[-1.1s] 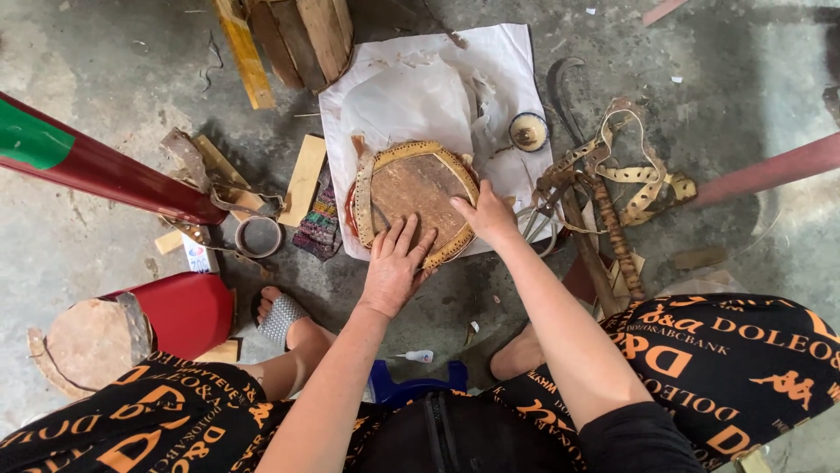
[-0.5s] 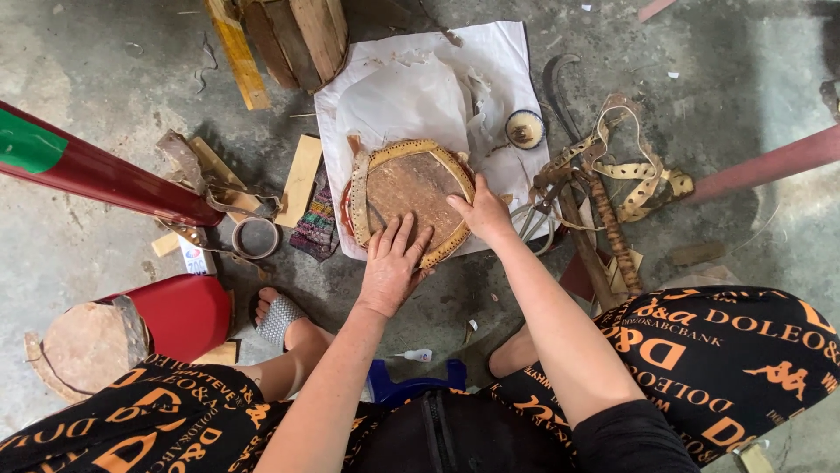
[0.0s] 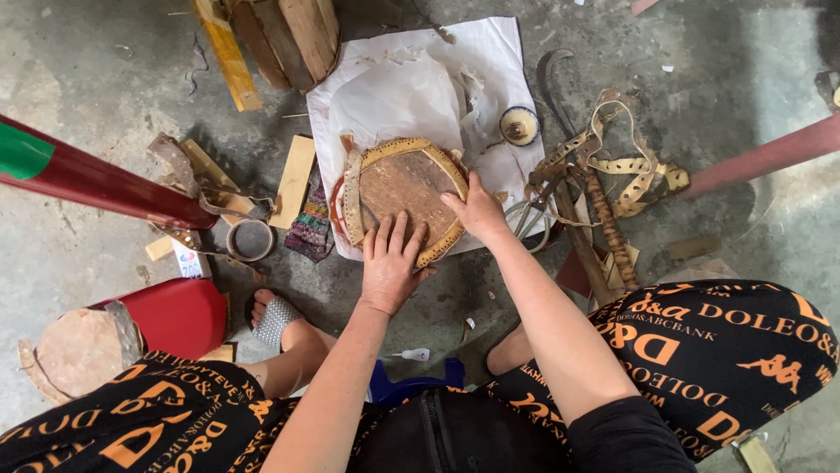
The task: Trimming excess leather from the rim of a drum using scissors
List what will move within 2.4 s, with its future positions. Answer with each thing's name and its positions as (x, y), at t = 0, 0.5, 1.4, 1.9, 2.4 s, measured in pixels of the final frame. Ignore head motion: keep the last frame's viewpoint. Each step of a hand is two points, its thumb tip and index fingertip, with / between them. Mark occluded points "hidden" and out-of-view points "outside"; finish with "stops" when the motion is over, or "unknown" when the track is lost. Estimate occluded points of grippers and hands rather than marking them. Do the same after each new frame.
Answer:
left hand: (431, 273)/(426, 224) (429, 266)/(427, 225) (435, 256)/(458, 229) (428, 249)/(454, 228) (429, 253)/(450, 228)

